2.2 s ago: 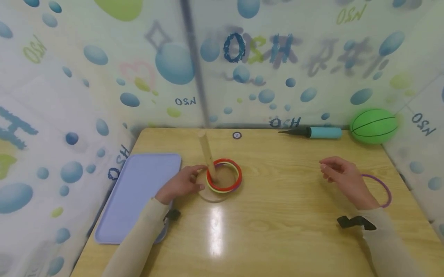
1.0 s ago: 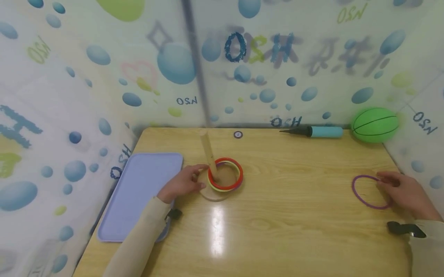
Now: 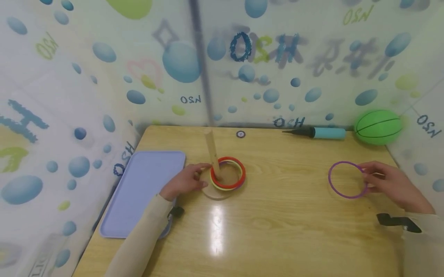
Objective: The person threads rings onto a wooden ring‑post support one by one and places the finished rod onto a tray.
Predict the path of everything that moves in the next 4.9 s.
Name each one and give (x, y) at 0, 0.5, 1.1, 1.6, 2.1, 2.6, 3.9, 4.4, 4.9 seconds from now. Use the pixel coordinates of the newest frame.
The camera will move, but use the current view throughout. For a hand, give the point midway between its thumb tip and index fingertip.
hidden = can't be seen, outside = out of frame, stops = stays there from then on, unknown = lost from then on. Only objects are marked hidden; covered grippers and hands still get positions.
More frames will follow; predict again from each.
purple plastic ring: (348, 180) (334, 171) (317, 159) (296, 152) (263, 143) (226, 132) (228, 170) stops
right hand: (356, 172) (344, 164) (332, 154) (310, 144) (277, 134) (241, 127) (235, 160) stops

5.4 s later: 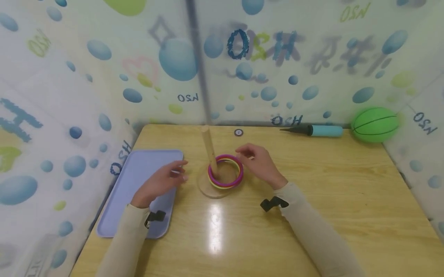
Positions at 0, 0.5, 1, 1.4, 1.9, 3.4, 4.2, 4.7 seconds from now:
purple plastic ring: (225, 170) (225, 170) (225, 170) (225, 170) (225, 170) (229, 163) (215, 169) (216, 169)
wooden ring post with stacked red and yellow rings: (216, 171) (216, 171) (216, 171) (215, 171) (215, 171) (223, 158) (207, 164) (208, 165)
light blue plastic tray: (142, 192) (142, 192) (142, 192) (142, 192) (144, 193) (199, 193) (216, 197) (216, 197)
left hand: (183, 170) (146, 168) (132, 167) (124, 172) (120, 178) (169, 176) (187, 178) (186, 177)
right hand: (232, 154) (213, 153) (206, 158) (206, 158) (206, 158) (214, 144) (198, 150) (199, 152)

